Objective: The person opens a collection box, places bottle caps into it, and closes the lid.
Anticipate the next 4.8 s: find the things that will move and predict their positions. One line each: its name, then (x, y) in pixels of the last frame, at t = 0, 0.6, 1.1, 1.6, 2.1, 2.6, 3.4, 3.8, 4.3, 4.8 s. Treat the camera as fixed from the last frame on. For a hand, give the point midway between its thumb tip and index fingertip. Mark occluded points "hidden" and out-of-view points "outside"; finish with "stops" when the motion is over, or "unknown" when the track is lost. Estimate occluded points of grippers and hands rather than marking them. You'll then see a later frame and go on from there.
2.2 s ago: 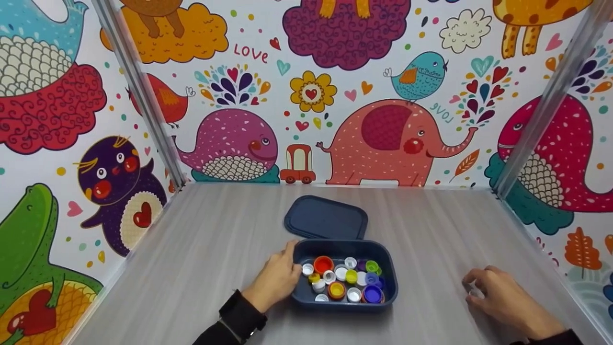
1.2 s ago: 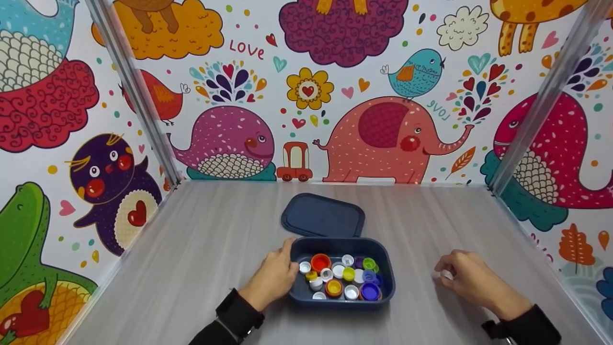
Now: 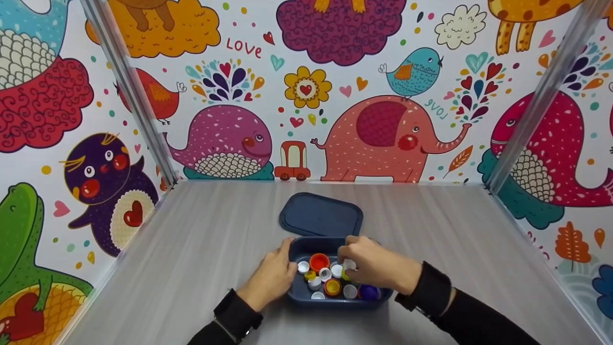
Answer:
white bottle cap: (350, 265) (343, 285) stops
blue plastic box lid: (321, 216) (321, 216) (321, 216) (321, 216) (321, 216) (321, 216) (321, 217) (321, 218) (324, 213) (337, 204)
right hand: (342, 273) (336, 281) (337, 276) (342, 252) (351, 222) (355, 212) (357, 228) (353, 224) (356, 223) (365, 206)

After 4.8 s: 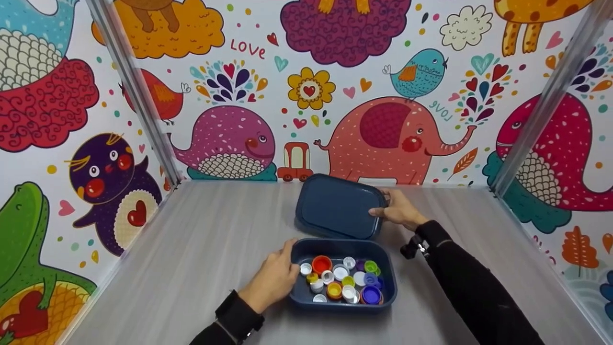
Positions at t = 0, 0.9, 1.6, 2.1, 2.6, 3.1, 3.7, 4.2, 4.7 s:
blue plastic box lid: (340, 206) (360, 206) (353, 228) (356, 250) (351, 249) (341, 265) (341, 268) stops
left hand: (296, 256) (300, 223) (304, 240) (309, 256) (294, 246) (293, 251) stops
right hand: (368, 208) (394, 206) (405, 214) (393, 238) (392, 239) (385, 248) (383, 254) (382, 258) (376, 256)

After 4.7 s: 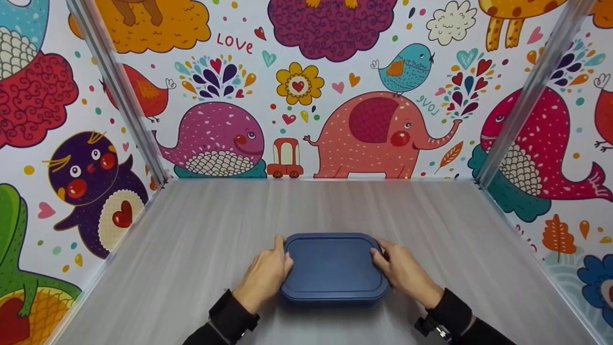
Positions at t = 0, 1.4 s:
left hand: (288, 252) (331, 257)
right hand: (368, 249) (345, 252)

